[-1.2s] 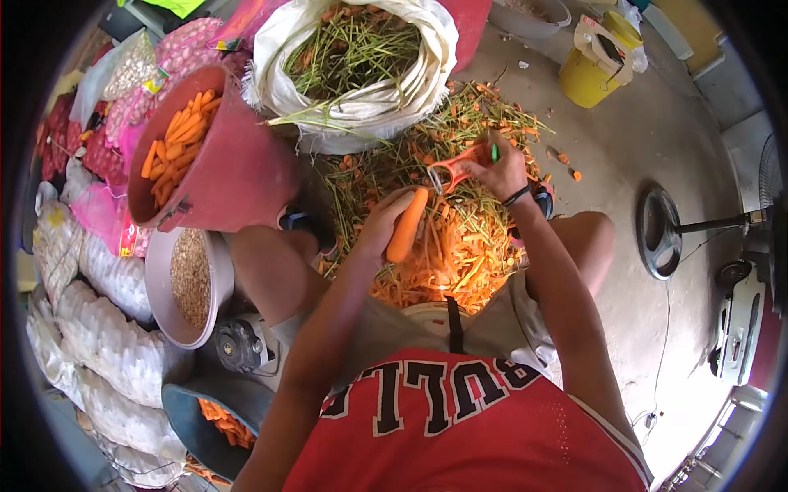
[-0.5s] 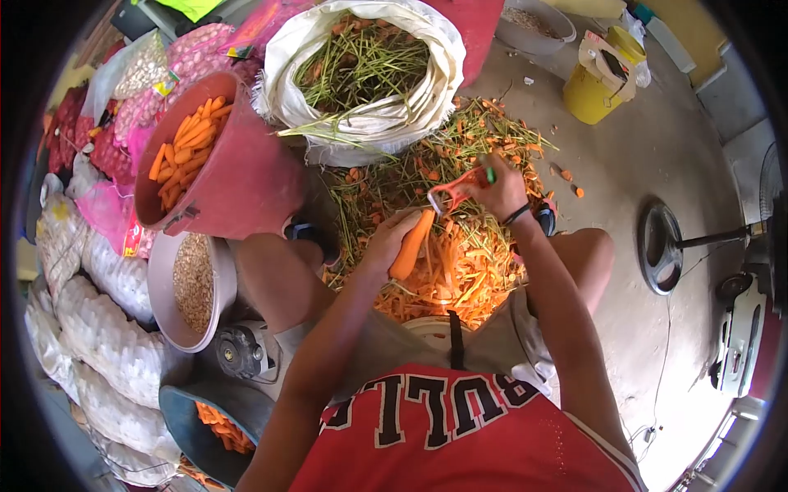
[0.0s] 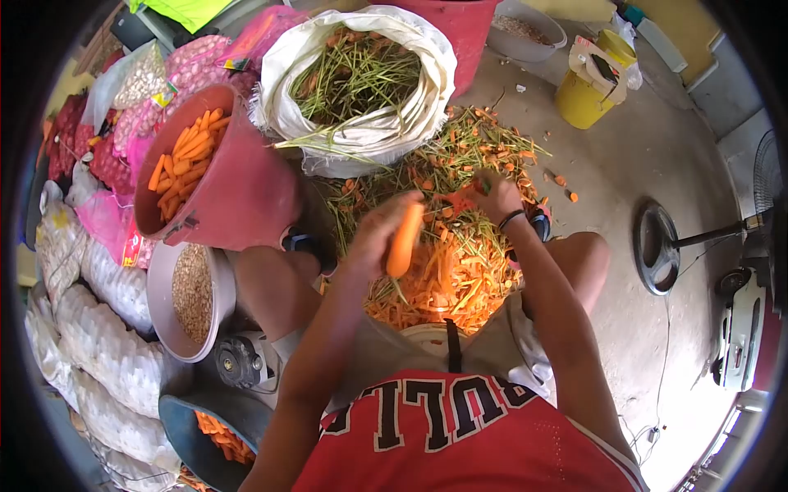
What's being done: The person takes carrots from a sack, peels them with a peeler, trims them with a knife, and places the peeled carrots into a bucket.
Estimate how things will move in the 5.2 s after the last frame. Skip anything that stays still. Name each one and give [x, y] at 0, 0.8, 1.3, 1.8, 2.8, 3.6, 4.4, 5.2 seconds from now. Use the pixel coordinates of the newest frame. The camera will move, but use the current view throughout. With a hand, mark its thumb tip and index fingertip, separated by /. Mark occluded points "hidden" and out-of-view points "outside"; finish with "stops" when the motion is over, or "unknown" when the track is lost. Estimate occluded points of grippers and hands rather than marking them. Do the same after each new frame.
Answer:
orange carrot: [405, 239] [415, 229] [406, 242] [334, 170] hidden hidden hidden hidden
orange carrot: hidden hidden hidden hidden hidden [389, 193] [388, 233] [397, 246]
red-orange Y-shaped peeler: [457, 200] [454, 249] [452, 273] [450, 274] [445, 259] [442, 232] [427, 250] [422, 235]
green-handled knife: [480, 187] [439, 226] hidden hidden hidden [452, 212] [448, 221] [453, 212]
left hand: [398, 204]/[417, 197] [425, 230]/[422, 220] [419, 238]/[417, 225] [308, 160]/[318, 157] [349, 68]/[339, 64] [391, 183]/[392, 178] [388, 213]/[389, 200] [399, 220]/[410, 211]
right hand: [467, 189]/[479, 176] [433, 231]/[436, 218] [457, 252]/[471, 255] [453, 256]/[467, 258] [446, 242]/[442, 232] [446, 213]/[447, 207] [435, 240]/[444, 222] [426, 230]/[435, 198]

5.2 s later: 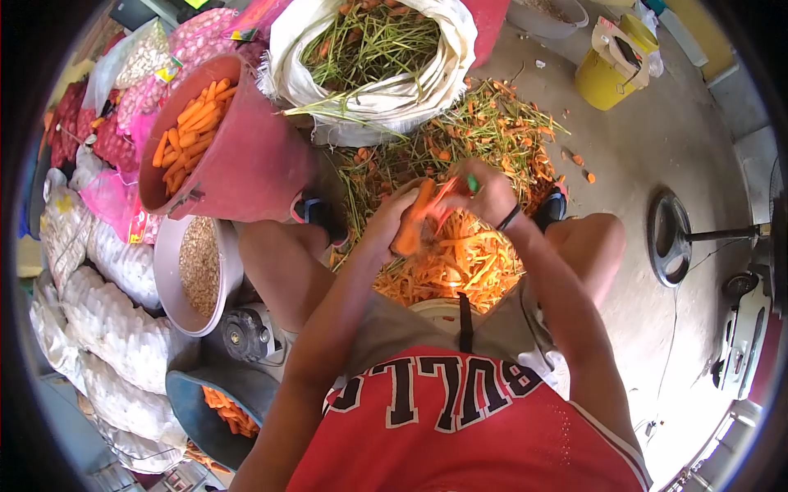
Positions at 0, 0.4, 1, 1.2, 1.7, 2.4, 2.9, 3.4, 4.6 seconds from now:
orange carrot: [412, 218] [411, 218] [414, 220] [412, 216] [411, 223] [410, 215] [414, 225] [411, 223] [399, 207]
red-orange Y-shaped peeler: [440, 207] [437, 211] [461, 169] [432, 217] [451, 190] [431, 220] [453, 185] [460, 175] [469, 189]
green-handled knife: [473, 184] [468, 187] [502, 154] [460, 194] [480, 170] [459, 202] [485, 167] [501, 157] [480, 174]
left hand: [416, 190]/[427, 182] [413, 187]/[422, 178] [417, 193]/[428, 186] [415, 187]/[426, 180] [416, 191]/[427, 185] [416, 180]/[427, 174] [418, 192]/[428, 186] [416, 191]/[431, 189] [378, 160]/[411, 160]
right hand: [444, 202]/[454, 169] [440, 210]/[448, 174] [467, 167]/[483, 145] [433, 214]/[438, 178] [451, 188]/[461, 155] [430, 231]/[437, 189] [451, 189]/[466, 155] [464, 171]/[483, 145] [473, 179]/[480, 164]

